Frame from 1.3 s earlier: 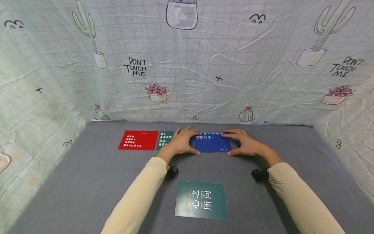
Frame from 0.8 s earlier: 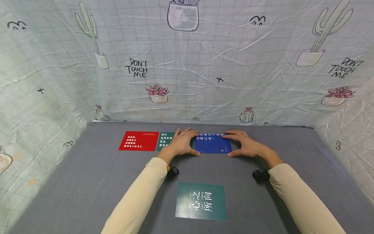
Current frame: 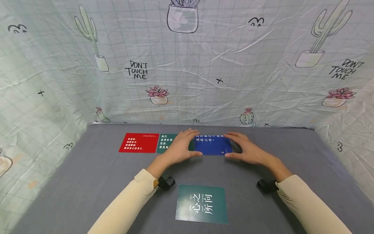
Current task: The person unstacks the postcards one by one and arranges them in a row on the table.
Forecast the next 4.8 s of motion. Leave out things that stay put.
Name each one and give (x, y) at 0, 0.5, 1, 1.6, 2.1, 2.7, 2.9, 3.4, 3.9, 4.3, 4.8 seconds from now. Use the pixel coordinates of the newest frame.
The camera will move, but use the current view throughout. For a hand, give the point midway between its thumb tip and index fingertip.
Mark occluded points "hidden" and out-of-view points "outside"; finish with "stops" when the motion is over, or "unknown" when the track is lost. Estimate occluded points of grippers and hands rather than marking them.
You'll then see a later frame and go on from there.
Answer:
teal postcard with four large white Chinese characters: (202, 203) (202, 203) (202, 203) (202, 203) (202, 204) (202, 204) (202, 203) (202, 203) (204, 202) (206, 196) (217, 181)
left hand: (200, 144) (190, 163) (187, 181) (189, 203) (186, 204) (186, 204) (186, 203) (185, 203) (187, 202) (190, 197) (200, 183)
right hand: (224, 146) (227, 158) (223, 177) (217, 199) (217, 206) (216, 207) (216, 208) (216, 207) (216, 208) (219, 202) (230, 187)

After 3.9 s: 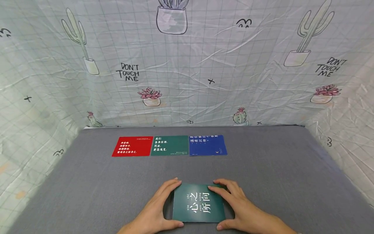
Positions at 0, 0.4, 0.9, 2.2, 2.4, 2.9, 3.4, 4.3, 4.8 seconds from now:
teal postcard with four large white Chinese characters: (199, 202) (202, 196) (212, 181) (237, 155) (241, 151) (245, 145) stops
left hand: (183, 203) (185, 198) (195, 183) (222, 155) (225, 151) (230, 145) (233, 144) unknown
right hand: (211, 208) (214, 201) (224, 186) (249, 159) (252, 155) (257, 149) stops

